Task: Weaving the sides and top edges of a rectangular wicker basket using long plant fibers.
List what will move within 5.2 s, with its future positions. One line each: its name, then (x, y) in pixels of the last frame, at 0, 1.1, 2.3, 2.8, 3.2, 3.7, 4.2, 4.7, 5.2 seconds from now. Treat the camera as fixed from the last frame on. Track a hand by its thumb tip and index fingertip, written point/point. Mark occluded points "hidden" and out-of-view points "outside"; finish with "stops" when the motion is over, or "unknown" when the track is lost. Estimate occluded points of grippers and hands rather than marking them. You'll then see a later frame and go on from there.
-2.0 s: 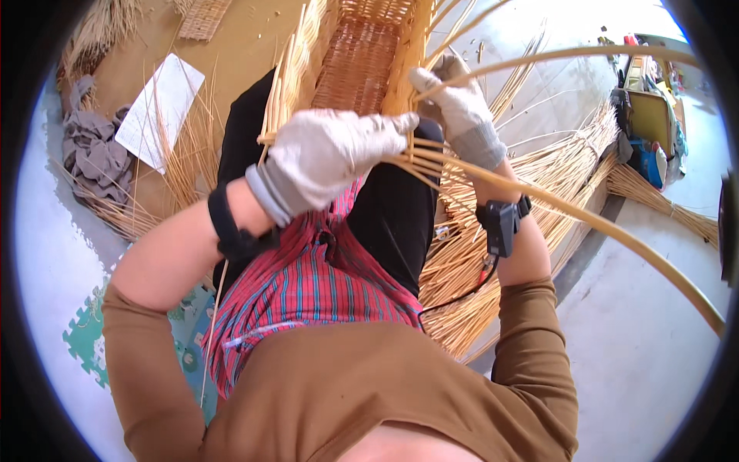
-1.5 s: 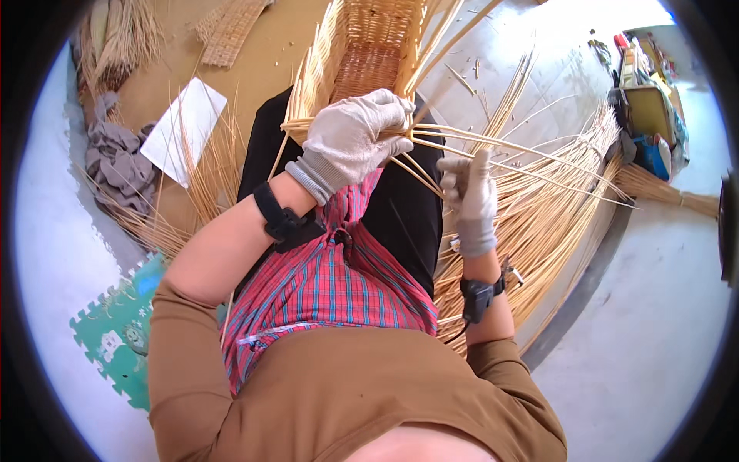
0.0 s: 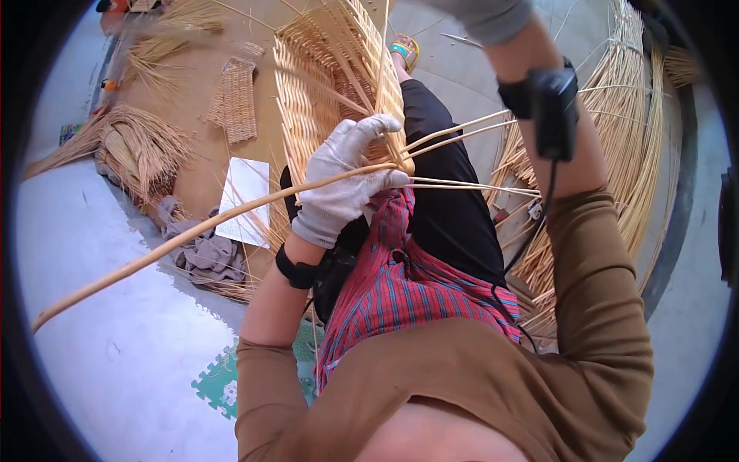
rectangular wicker basket: (341, 98) (338, 119) (332, 126) (339, 120) (337, 120) (341, 112) (341, 107) (333, 111) (338, 108)
left hand: (406, 182)/(391, 121) (414, 182)/(389, 171) (385, 136)/(374, 134) (393, 133)/(391, 106) (387, 129)/(381, 99) (381, 136)/(376, 105) (383, 142)/(376, 110) (379, 140)/(372, 97) (386, 141)/(378, 104)
right hand: (326, 35)/(292, 10) (379, 154)/(407, 145) (319, 68)/(298, 45) (375, 42)/(399, 38) (451, 183)/(458, 177) (429, 128)/(432, 110) (392, 47)/(388, 38) (338, 37)/(312, 24) (393, 120)/(355, 69)

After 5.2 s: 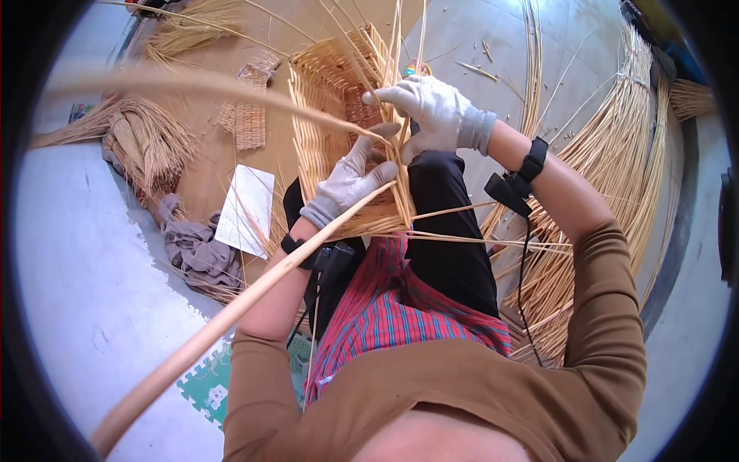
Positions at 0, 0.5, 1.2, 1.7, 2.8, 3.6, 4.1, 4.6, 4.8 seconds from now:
rectangular wicker basket: (352, 129) (350, 132) (356, 143) (359, 188) (363, 191) (356, 183) (360, 185) (357, 195) (365, 185)
left hand: (397, 167)/(392, 128) (386, 181)/(369, 155) (409, 205)/(395, 190) (387, 264)/(384, 233) (417, 256)/(398, 246) (394, 283)/(392, 261) (396, 268)/(399, 251) (384, 189)/(385, 189) (387, 175)/(375, 162)
right hand: (404, 146)/(373, 92) (398, 147)/(379, 105) (399, 152)/(382, 109) (411, 256)/(433, 240) (423, 281)/(423, 246) (319, 264)/(342, 266) (365, 239)/(376, 208) (363, 158)/(353, 126) (384, 93)/(381, 69)

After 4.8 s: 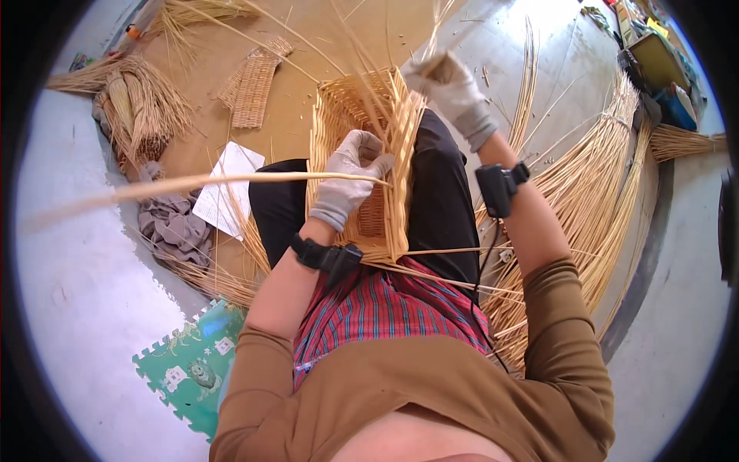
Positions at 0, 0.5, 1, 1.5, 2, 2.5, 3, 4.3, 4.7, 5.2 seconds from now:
left hand: (387, 160)/(377, 148) (385, 159)/(390, 148) (383, 160)/(381, 150) (384, 149)/(392, 132) (392, 149)/(399, 124) (397, 156)/(391, 114) (379, 137)/(395, 136) (378, 103)/(393, 113) (376, 108)/(387, 115) (381, 111)/(396, 104)
right hand: (402, 86)/(403, 65) (395, 102)/(416, 97) (383, 119)/(366, 96) (410, 88)/(416, 82) (365, 202)/(390, 181) (428, 142)/(408, 153) (356, 161)/(367, 142) (424, 102)/(428, 101) (395, 80)/(385, 67) (419, 52)/(432, 36)

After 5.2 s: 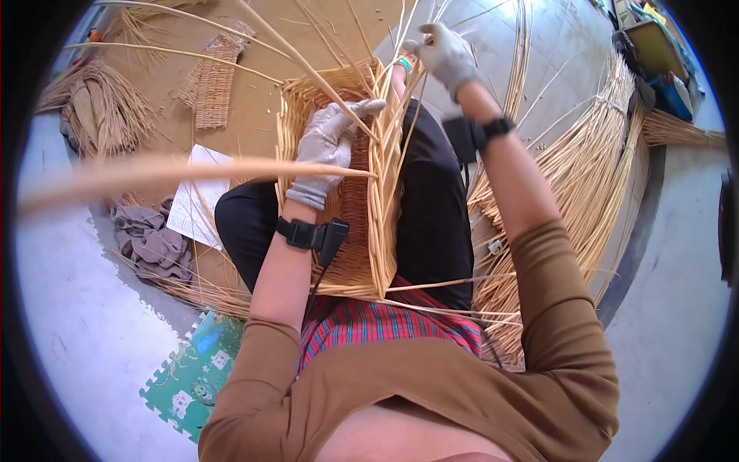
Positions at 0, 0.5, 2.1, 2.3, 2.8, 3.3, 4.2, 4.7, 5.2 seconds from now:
left hand: (364, 117)/(381, 106) (387, 134)/(390, 94) (387, 105)/(374, 84) (396, 110)/(389, 97) (352, 73)/(375, 88) (384, 104)/(382, 86) (389, 102)/(392, 81) (405, 115)/(400, 76) (395, 112)/(390, 68)
right hand: (409, 37)/(425, 16) (356, 191)/(380, 158) (409, 12)/(406, 8) (398, 40)/(419, 38) (394, 66)/(391, 32) (378, 27)/outside (365, 173)/(402, 156) (373, 174)/(398, 151) (395, 83)/(396, 80)

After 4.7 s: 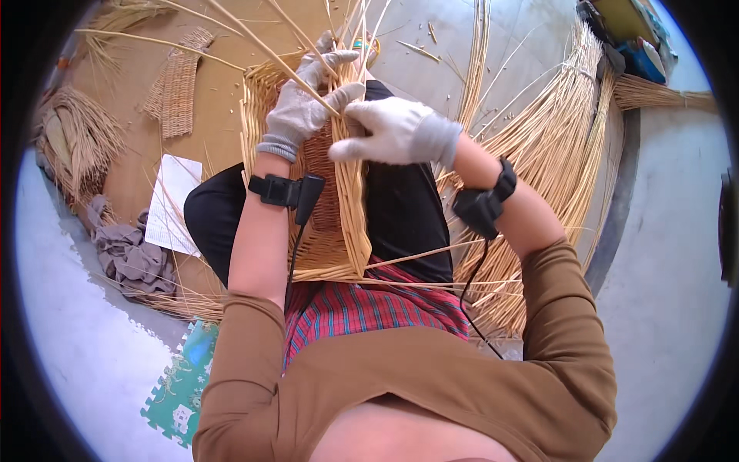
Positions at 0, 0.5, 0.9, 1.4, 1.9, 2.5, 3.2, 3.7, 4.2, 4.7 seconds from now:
rectangular wicker basket: (307, 171) (308, 169) (310, 167) (305, 169) (308, 168) (306, 170) (343, 140) (331, 115) (337, 141) (323, 141)
left hand: (361, 91)/(353, 55) (351, 90)/(344, 49) (315, 85)/(317, 69) (336, 78)/(347, 59) (368, 102)/(354, 56) (341, 80)/(330, 50) (233, 186)/(247, 141) (178, 228)/(171, 199) (171, 217)/(176, 174) (86, 319)/(82, 220)
right hand: (333, 151)/(357, 127) (342, 54)/(344, 52) (288, 25)/outside (308, 10)/outside outside (315, 26)/(306, 38) (471, 14)/(454, 27) (439, 13)/(434, 22) (441, 47)/(433, 53) (472, 100)/(462, 99)

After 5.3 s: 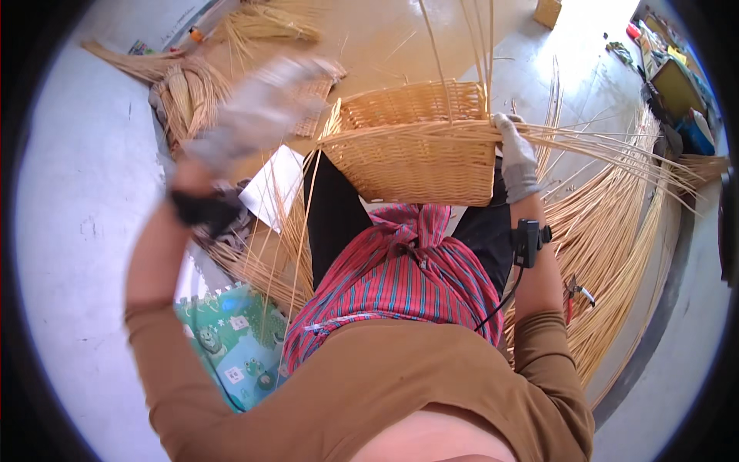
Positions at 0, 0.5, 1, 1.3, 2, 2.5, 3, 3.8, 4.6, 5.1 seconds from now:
rectangular wicker basket: (410, 143) (417, 139) (400, 140) (401, 144) (396, 139) (398, 141) (395, 139) (400, 139) (393, 141) (389, 144)
left hand: (323, 106)/(332, 72) (421, 156)/(410, 139) (424, 134)/(406, 131) (394, 161)/(381, 134) (428, 171)/(427, 138) (456, 123)/(458, 103) (458, 159)/(470, 154) (451, 178)/(470, 158) (470, 167)/(467, 160) (469, 165)/(465, 157)
right hand: (497, 115)/(496, 118) (512, 137)/(506, 137) (498, 127)/(498, 133) (498, 144)/(499, 146) (478, 145)/(477, 139) (486, 157)/(484, 154) (485, 155)/(478, 152) (516, 193)/(520, 182) (528, 167)/(508, 180) (490, 176)/(494, 165)

